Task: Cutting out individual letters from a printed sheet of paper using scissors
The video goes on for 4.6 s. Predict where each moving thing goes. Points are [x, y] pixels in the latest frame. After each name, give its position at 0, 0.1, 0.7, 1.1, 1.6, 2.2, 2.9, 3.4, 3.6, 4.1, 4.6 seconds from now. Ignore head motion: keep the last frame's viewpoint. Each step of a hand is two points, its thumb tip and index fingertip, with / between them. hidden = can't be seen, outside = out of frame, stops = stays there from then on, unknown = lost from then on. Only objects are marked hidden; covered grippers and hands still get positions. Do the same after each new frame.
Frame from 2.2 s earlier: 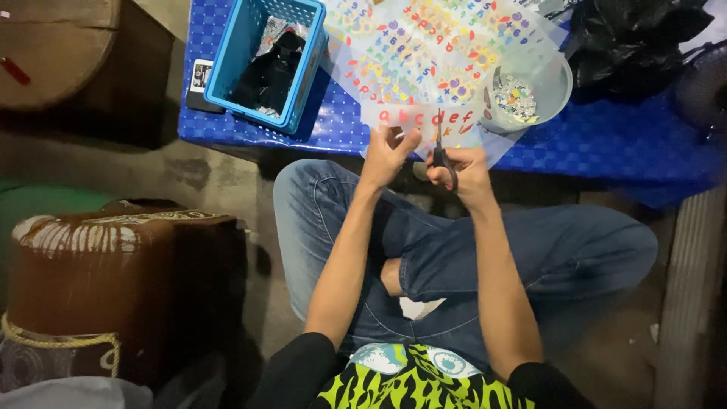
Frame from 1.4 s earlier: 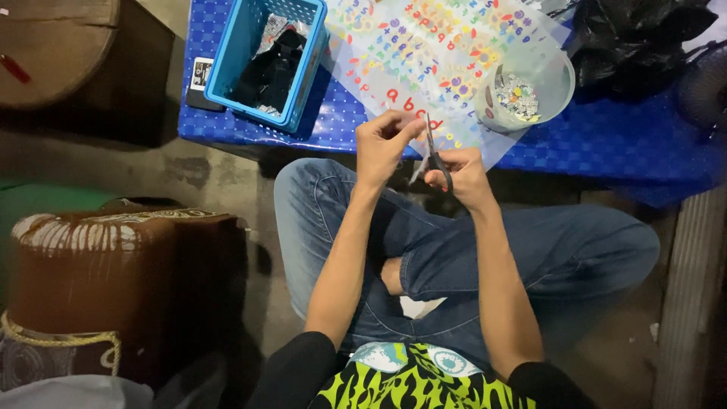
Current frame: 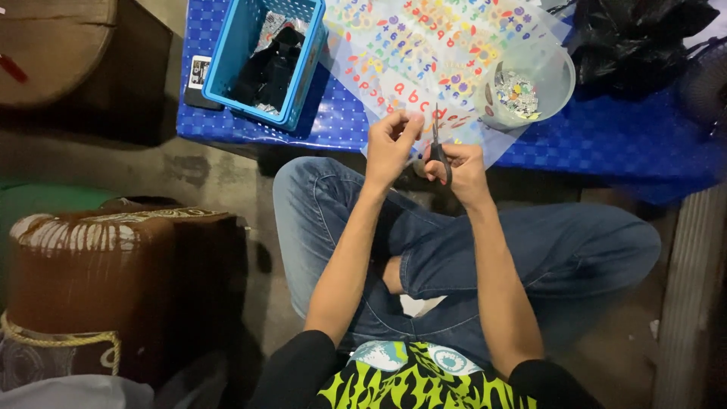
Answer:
black-handled scissors: [436, 149] [435, 149] [438, 151] [440, 154] [445, 150] [440, 162] [446, 150] [445, 155] [443, 158] [437, 158] [480, 128]
paper strip with red letters abcdef: [429, 110] [427, 111] [431, 115] [430, 116] [435, 115] [431, 129] [444, 116] [441, 124] [440, 126] [430, 116] [436, 134]
left hand: [420, 117]/[420, 130] [419, 116]/[418, 130] [422, 120]/[420, 130] [421, 121]/[420, 127] [427, 124]/[426, 126] [421, 136]/[417, 135] [430, 122]/[434, 128] [428, 127]/[429, 138] [423, 129]/[424, 139] [414, 118]/[417, 118] [423, 127]/[425, 125]
right hand: [417, 162]/[424, 167] [418, 164]/[424, 167] [422, 167]/[428, 167] [424, 171]/[439, 181] [427, 165]/[434, 174] [429, 185]/[444, 188] [431, 170]/[443, 175] [432, 175]/[448, 184] [429, 179]/[445, 182] [427, 179]/[425, 168] [440, 142]/[457, 126]

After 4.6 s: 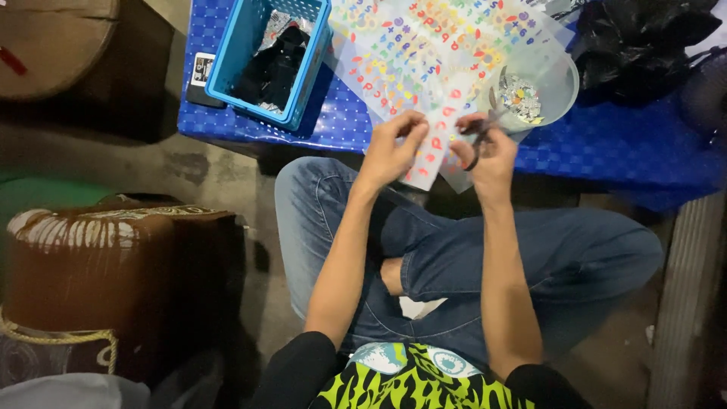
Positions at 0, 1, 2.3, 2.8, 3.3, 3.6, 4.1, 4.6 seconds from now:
black-handled scissors: [483, 128] [495, 136] [447, 162] [442, 168] [441, 163] [439, 161] stops
paper strip with red letters abcdef: [438, 134] [473, 123] [428, 132] [427, 141] [429, 135] [431, 132] [428, 129] [428, 125]
left hand: [426, 127]/[427, 125] [456, 127]/[454, 126] [422, 125]/[423, 122] [415, 131]/[421, 120] [426, 123]/[425, 128] [427, 119]/[430, 130] [421, 114]/[423, 129] [422, 114]/[422, 129]
right hand: [443, 143]/[459, 127] [466, 130]/[478, 135] [428, 179]/[437, 170] [423, 188]/[437, 179] [422, 180]/[439, 180] [421, 180]/[439, 180] [416, 176]/[435, 180] [416, 172]/[429, 171]

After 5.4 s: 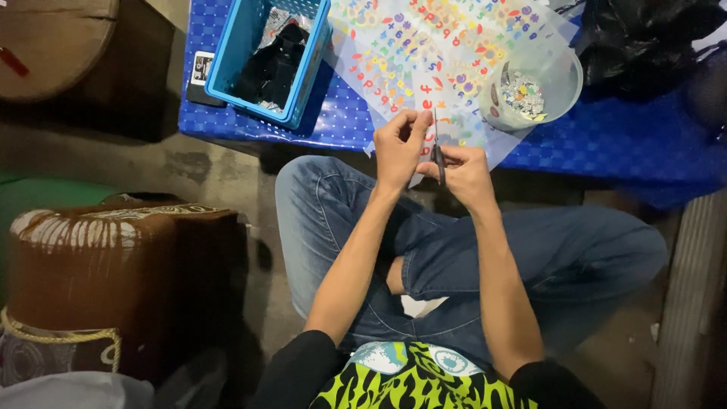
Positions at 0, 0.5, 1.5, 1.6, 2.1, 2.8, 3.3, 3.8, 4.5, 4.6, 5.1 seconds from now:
black-handled scissors: [437, 152] [439, 159] [446, 152] [447, 152] [447, 152] [447, 149] [448, 149] [498, 135] [502, 141] [502, 140] [458, 167]
paper strip with red letters abcdef: [431, 124] [421, 122] [434, 117] [434, 119] [433, 120] [436, 120] [438, 121] [437, 133] [460, 131] [457, 131] [445, 122]
left hand: [429, 113]/[429, 128] [410, 106]/[413, 126] [435, 119]/[433, 128] [437, 119]/[435, 129] [438, 120]/[434, 134] [440, 122]/[434, 138] [440, 123]/[436, 138] [440, 144]/[424, 151] [456, 141]/[457, 141] [455, 140]/[453, 148] [438, 134]/[437, 142]
right hand: [417, 167]/[432, 170] [420, 177]/[436, 175] [425, 166]/[439, 158] [425, 167]/[439, 160] [426, 166]/[439, 161] [422, 161]/[437, 162] [422, 160]/[438, 162] [463, 146]/[478, 138] [462, 137]/[479, 135] [462, 138]/[477, 136] [438, 186]/[454, 179]

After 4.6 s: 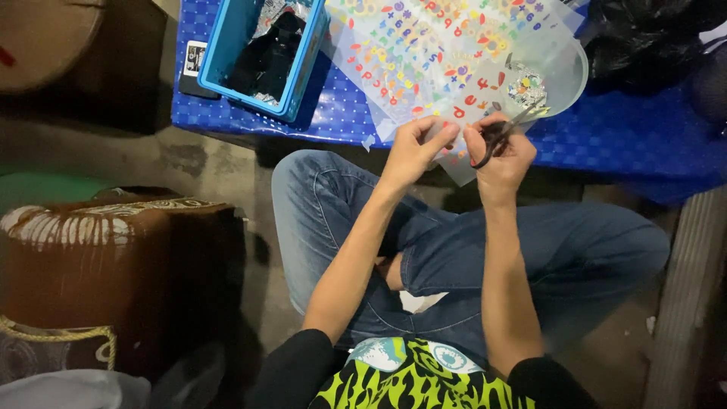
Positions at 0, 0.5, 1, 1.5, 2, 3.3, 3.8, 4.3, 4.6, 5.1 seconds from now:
black-handled scissors: [504, 131] [459, 158] [461, 156] [462, 161] [454, 149] [447, 150] [494, 128] [482, 130] [482, 130] [501, 133]
paper strip with red letters abcdef: [458, 120] [446, 111] [450, 119] [452, 125] [446, 115] [442, 111] [451, 116] [447, 123] [416, 115] [447, 123]
left hand: [456, 130]/[453, 138] [439, 123]/[437, 132] [443, 128]/[444, 129] [443, 132]/[441, 134] [443, 123]/[443, 123] [439, 119]/[438, 127] [449, 125]/[448, 127] [452, 126]/[444, 140] [418, 106]/[413, 123] [448, 124]/[440, 136]
right hand: [463, 128]/[479, 126] [437, 177]/[454, 170] [440, 173]/[454, 171] [443, 177]/[458, 178] [431, 160]/[446, 167] [420, 160]/[433, 163] [458, 129]/[472, 119] [445, 139]/[459, 127] [443, 141]/[456, 133] [460, 128]/[477, 126]

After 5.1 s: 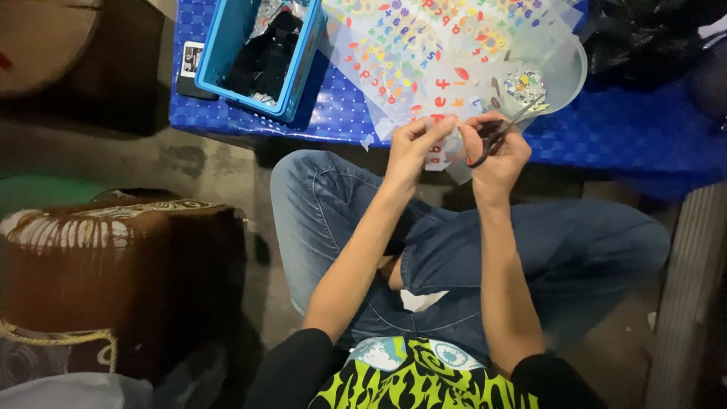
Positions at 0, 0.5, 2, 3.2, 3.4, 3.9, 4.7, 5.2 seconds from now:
black-handled scissors: [501, 130] [469, 141] [454, 140] [500, 121] [511, 133] [461, 169] [461, 153] [463, 149]
left hand: [448, 121]/[440, 133] [443, 113]/[438, 128] [446, 118]/[439, 135] [460, 127]/[452, 141] [445, 122]/[439, 140] [440, 125]/[435, 142] [458, 126]/[449, 148] [459, 125]/[454, 145]
right hand: [459, 125]/[477, 123] [435, 143]/[453, 134] [426, 152]/[448, 165] [464, 120]/[480, 116] [478, 120]/[504, 114] [441, 188]/[454, 181] [432, 165]/[450, 173] [430, 157]/[451, 175]

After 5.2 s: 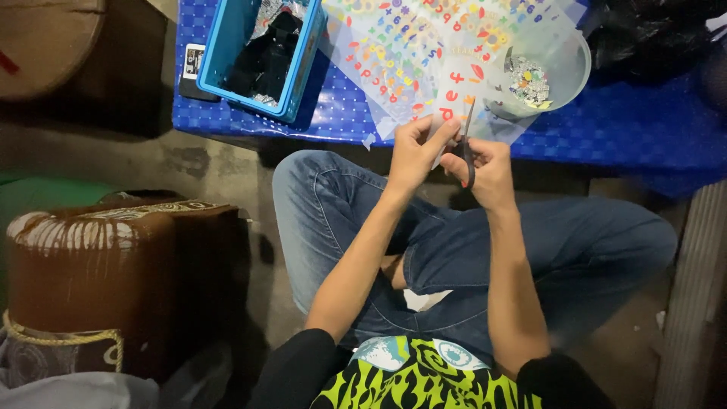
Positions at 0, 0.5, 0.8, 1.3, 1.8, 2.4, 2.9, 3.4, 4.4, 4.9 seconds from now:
black-handled scissors: [466, 145] [465, 146] [464, 155] [466, 172] [464, 172] [457, 161] [490, 132] [525, 124] [490, 126] [452, 159]
paper strip with red letters abcdef: [451, 119] [450, 120] [447, 125] [445, 143] [444, 146] [438, 126] [450, 137] [487, 113] [451, 111] [430, 101]
left hand: [462, 121]/[457, 142] [460, 122]/[454, 142] [451, 130]/[441, 149] [443, 151]/[435, 163] [439, 153]/[430, 165] [436, 136]/[430, 111] [446, 139]/[440, 146] [453, 120]/[432, 148] [448, 115]/[447, 130] [432, 101]/[436, 122]
right hand: [432, 154]/[454, 172] [438, 156]/[454, 175] [444, 169]/[462, 179] [452, 193]/[468, 197] [450, 192]/[466, 195] [442, 185]/[456, 186] [453, 147]/[466, 133] [490, 116]/[506, 115] [455, 128]/[469, 125] [433, 174]/[445, 174]

